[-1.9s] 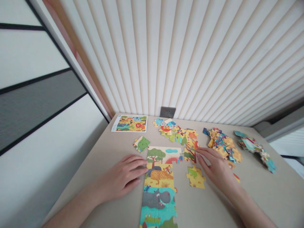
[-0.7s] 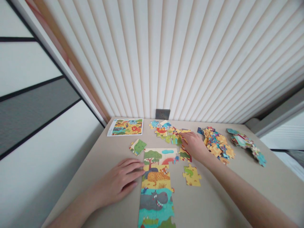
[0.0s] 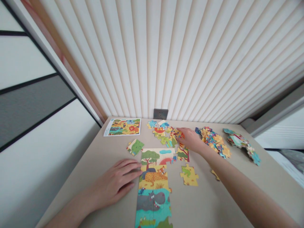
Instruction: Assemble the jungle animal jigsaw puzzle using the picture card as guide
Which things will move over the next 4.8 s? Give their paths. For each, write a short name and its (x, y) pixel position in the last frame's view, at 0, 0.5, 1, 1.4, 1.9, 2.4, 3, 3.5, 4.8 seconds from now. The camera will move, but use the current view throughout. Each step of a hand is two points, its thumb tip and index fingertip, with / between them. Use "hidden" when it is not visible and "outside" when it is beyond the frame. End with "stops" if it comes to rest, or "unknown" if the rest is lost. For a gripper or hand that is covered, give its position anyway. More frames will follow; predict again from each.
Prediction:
yellow and brown monkey puzzle piece: (176, 134) (180, 133) (174, 177) (174, 174) stops
right hand: (177, 137)/(177, 129) (182, 137)/(181, 126) (185, 177)/(169, 163) (175, 186)/(174, 162) (180, 177)/(173, 161) (179, 177)/(173, 160) (179, 178)/(173, 162) (187, 169)/(180, 161) (173, 186)/(165, 174)

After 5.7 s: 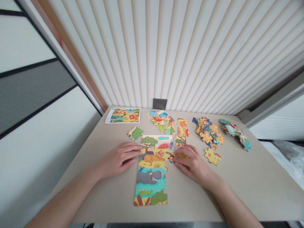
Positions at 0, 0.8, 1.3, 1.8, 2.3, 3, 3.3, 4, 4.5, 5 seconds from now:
right hand: (177, 163)/(173, 164) (184, 161)/(181, 147) (186, 161)/(181, 147) (186, 160)/(181, 148) (188, 155)/(182, 148) (187, 156)/(180, 150) (184, 136)/(180, 134) (167, 120)/(169, 116) (168, 123)/(170, 118) unknown

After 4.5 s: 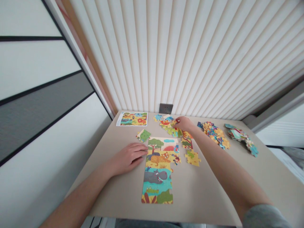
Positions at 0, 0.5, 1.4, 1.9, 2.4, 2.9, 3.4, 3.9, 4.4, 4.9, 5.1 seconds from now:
orange lion puzzle piece: (164, 123) (164, 123) (177, 117) (178, 118) (178, 120) stops
green and cream cloud puzzle piece: hidden hidden (167, 124) (167, 124) (170, 118) (170, 125) stops
green treetop puzzle piece: (144, 136) (144, 136) (144, 136) (144, 136) (144, 136) (144, 134) (151, 128) (161, 125) stops
blue elephant puzzle piece: hidden hidden hidden hidden hidden hidden (144, 136) (143, 135) (139, 138) (138, 141) (138, 141)
left hand: (142, 158)/(150, 155) (143, 158)/(150, 155) (142, 159)/(150, 155) (142, 159)/(150, 155) (141, 152)/(147, 146) (144, 141)/(140, 130) (143, 141)/(143, 128) (142, 140)/(142, 127) (141, 143)/(138, 132) (139, 146)/(136, 137) (139, 146)/(136, 137)

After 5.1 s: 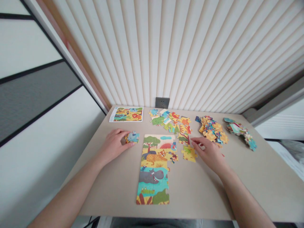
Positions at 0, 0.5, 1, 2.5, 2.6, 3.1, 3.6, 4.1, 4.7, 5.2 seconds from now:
partly assembled jungle puzzle: (154, 165) (154, 165) (154, 165) (145, 168) (144, 169) (143, 164) stops
blue elephant puzzle piece: (133, 137) (132, 138) (134, 138) (175, 147) (174, 146) (173, 146) (171, 143) (171, 144) (172, 141) (172, 140)
left hand: (134, 142)/(131, 133) (134, 143)/(129, 136) (134, 141)/(132, 135) (141, 166)/(148, 147) (140, 167)/(147, 147) (141, 166)/(147, 147) (141, 167)/(146, 147) (135, 160)/(141, 140) (137, 155)/(139, 134) (134, 157)/(139, 137)
right hand: (194, 143)/(190, 141) (192, 144)/(188, 142) (190, 144)/(187, 143) (179, 155)/(175, 139) (178, 155)/(175, 139) (176, 153)/(172, 142) (173, 152)/(167, 147) (176, 151)/(172, 140) (174, 148)/(172, 137) (176, 147)/(172, 137)

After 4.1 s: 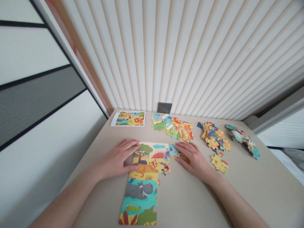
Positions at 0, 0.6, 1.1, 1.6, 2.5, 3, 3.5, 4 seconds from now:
left hand: (136, 167)/(142, 146) (138, 162)/(140, 139) stops
right hand: (178, 158)/(174, 147) (176, 154)/(174, 143) (179, 154)/(174, 143) (180, 153)/(174, 143) (180, 152)/(176, 139) (180, 152)/(176, 139) (180, 152)/(175, 140) (180, 152)/(175, 142)

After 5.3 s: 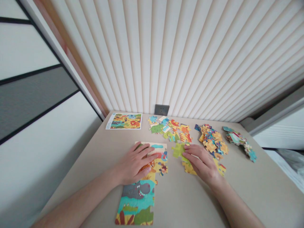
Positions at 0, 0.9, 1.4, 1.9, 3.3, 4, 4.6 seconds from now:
blue elephant puzzle piece: (179, 150) (185, 155) (182, 159) (182, 159) (182, 159) (182, 159) hidden
blue and cream puzzle piece: (164, 120) (164, 120) (164, 120) (164, 121) (182, 147) (171, 150) (168, 153)
left hand: (149, 167)/(161, 155) (129, 162)/(136, 144) (129, 162)/(137, 145) (129, 164)/(137, 146) (133, 159)/(138, 144) (133, 161)/(137, 144) (130, 162)/(134, 145)
right hand: (191, 159)/(182, 155) (189, 156)/(186, 150) (185, 140)/(182, 140) (167, 122)/(159, 119) (186, 143)/(183, 143) (173, 144)/(172, 143) (170, 158)/(165, 155)

